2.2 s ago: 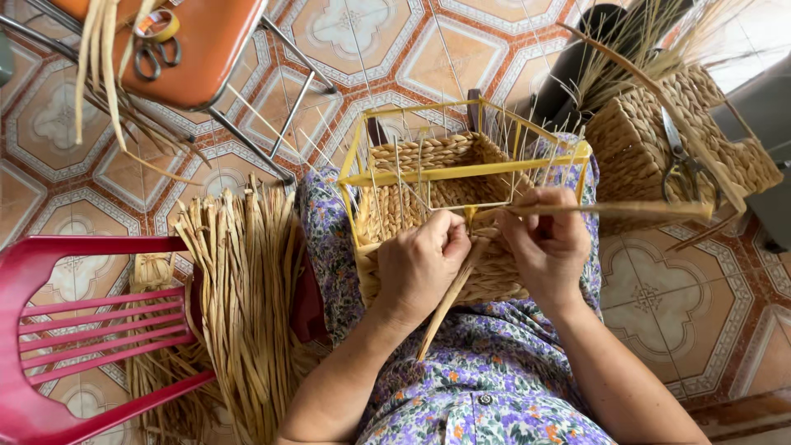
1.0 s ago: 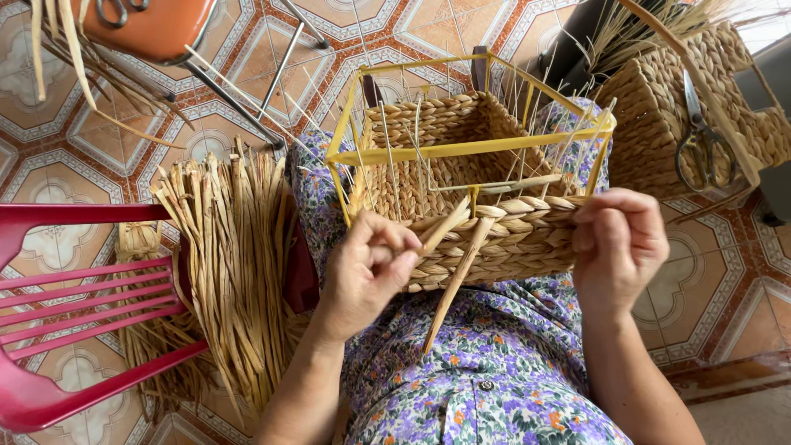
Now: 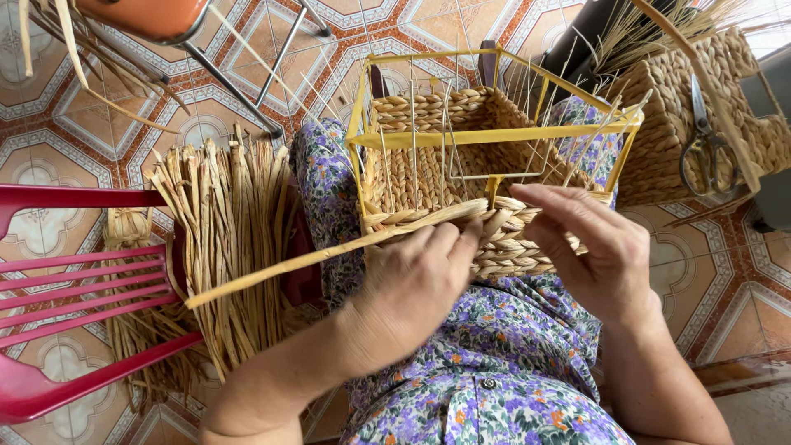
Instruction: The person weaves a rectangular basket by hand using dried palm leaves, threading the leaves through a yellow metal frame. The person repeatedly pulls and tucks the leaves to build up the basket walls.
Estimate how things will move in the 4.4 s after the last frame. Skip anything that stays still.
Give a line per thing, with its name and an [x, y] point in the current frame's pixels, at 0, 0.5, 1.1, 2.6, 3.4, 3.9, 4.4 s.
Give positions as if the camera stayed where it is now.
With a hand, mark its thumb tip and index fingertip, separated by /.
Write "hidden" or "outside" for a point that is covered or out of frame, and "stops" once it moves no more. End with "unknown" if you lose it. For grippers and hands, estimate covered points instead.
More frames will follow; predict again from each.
dried palm leaf strip: [328, 255] [328, 255] [328, 255] [305, 233] [304, 237] [280, 330] [402, 230]
short dried palm leaf strip: [492, 226] [453, 208] [426, 223] [415, 253] [415, 200] hidden hidden
left hand: [472, 272]/[465, 225] [451, 213]/[453, 215] [420, 234]/[416, 216] [402, 233]/[387, 215] [397, 224]/[382, 211] [439, 241]/[435, 229] [398, 232]/[385, 227]
right hand: [532, 226]/[530, 194] [482, 210]/[481, 191] [475, 227]/[473, 213] [453, 220]/[450, 210] [435, 215]/[435, 199] [441, 204]/[444, 195] [426, 206]/[432, 203]

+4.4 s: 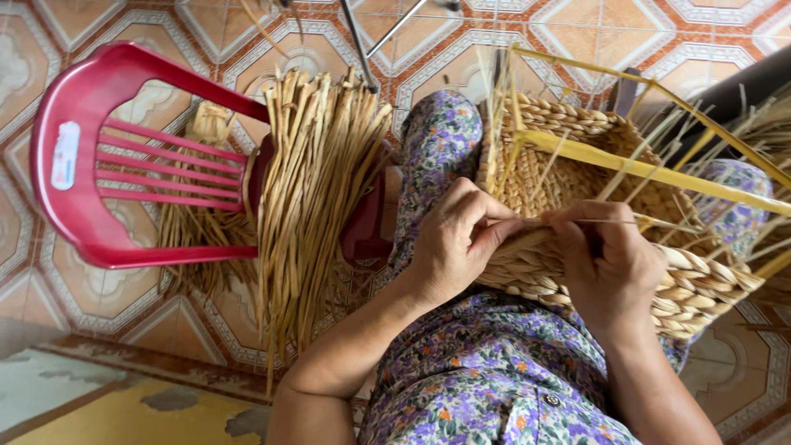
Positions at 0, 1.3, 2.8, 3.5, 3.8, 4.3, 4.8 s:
woven basket with yellow metal frame: [599, 204] [615, 203] [615, 203] [634, 199] stops
dried palm leaf strip: [525, 224] [468, 257] [468, 257] [560, 229] [557, 219] [515, 183] [472, 147]
long dried palm leaf strip: hidden hidden hidden [402, 196] [398, 195] [390, 218] [344, 227]
left hand: [517, 225]/[509, 215] [302, 131]/[300, 133] unknown
right hand: [564, 210]/[573, 210] [716, 285]/[710, 275] [667, 266]/[667, 252] [584, 246]/[598, 241] [571, 261]/[581, 251] [586, 199]/[596, 199] [559, 208]/[567, 199]

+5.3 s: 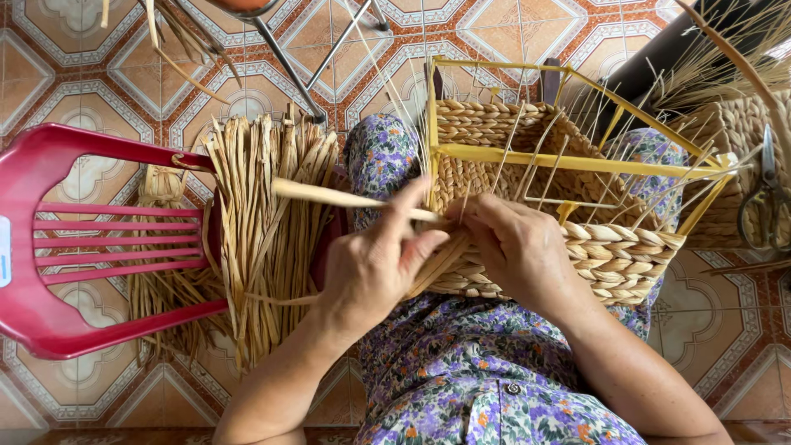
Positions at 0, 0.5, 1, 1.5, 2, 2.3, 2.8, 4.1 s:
woven basket with yellow metal frame: [556, 188] [552, 183] [559, 191] [558, 197] [552, 194] [548, 195] [548, 202] [553, 187]
dried palm leaf strip: [358, 201] [354, 205] [345, 219] [421, 227] [410, 261] [414, 256] [413, 272] [406, 219]
long dried palm leaf strip: [297, 300] [294, 277] [299, 267] [323, 88] [323, 190] [336, 245] [321, 292] [389, 300]
left hand: [437, 231]/[433, 211] [435, 229]/[432, 216] [435, 259]/[418, 235] [409, 212]/[400, 175] [415, 220]/[420, 199] [417, 208]/[426, 191] [393, 215]/[408, 211] [397, 285]/[384, 229]
right hand: [464, 217]/[471, 215] [494, 205]/[497, 200] [459, 216]/[462, 200] [462, 210]/[466, 204] [444, 218]/[448, 206] [440, 229]/[438, 212] [453, 229]/[452, 216] [454, 218]/[452, 204]

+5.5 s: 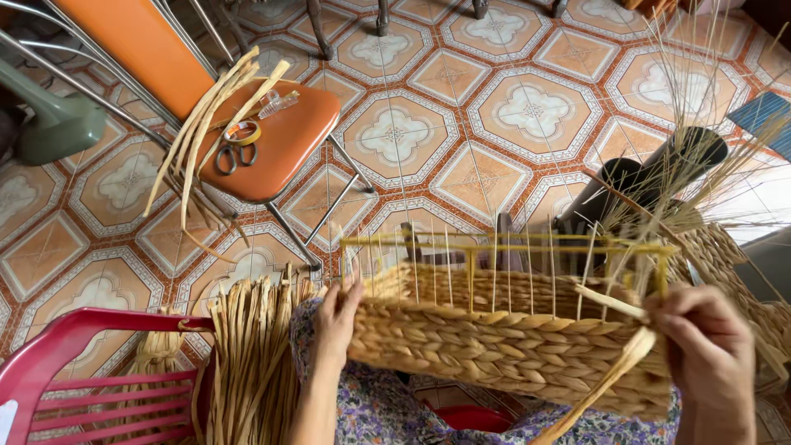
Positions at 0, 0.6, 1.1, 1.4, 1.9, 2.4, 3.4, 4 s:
woven basket with yellow metal frame: [501, 324] [466, 302] [457, 289] stops
dried palm leaf strip: [608, 300] [554, 310] [563, 286] [569, 298] [570, 294] [529, 301] hidden [527, 326]
long dried palm leaf strip: [591, 393] [548, 421] outside [561, 413] [561, 411] [566, 419] [529, 317] [481, 309]
left hand: [356, 289]/[342, 286] [363, 301]/[344, 283] [527, 321]/[536, 316] [566, 304]/[569, 298] [572, 302]/[570, 292] [537, 309]/[535, 296] [558, 287]/[555, 288] [477, 308]/[467, 267]
right hand: [668, 319]/[674, 322] [594, 323]/[592, 304] [585, 302]/[591, 293] [588, 299]/[594, 291] [591, 297]/[594, 291] [572, 294]/[574, 291] [568, 294]/[569, 287] [551, 301]/[553, 295]

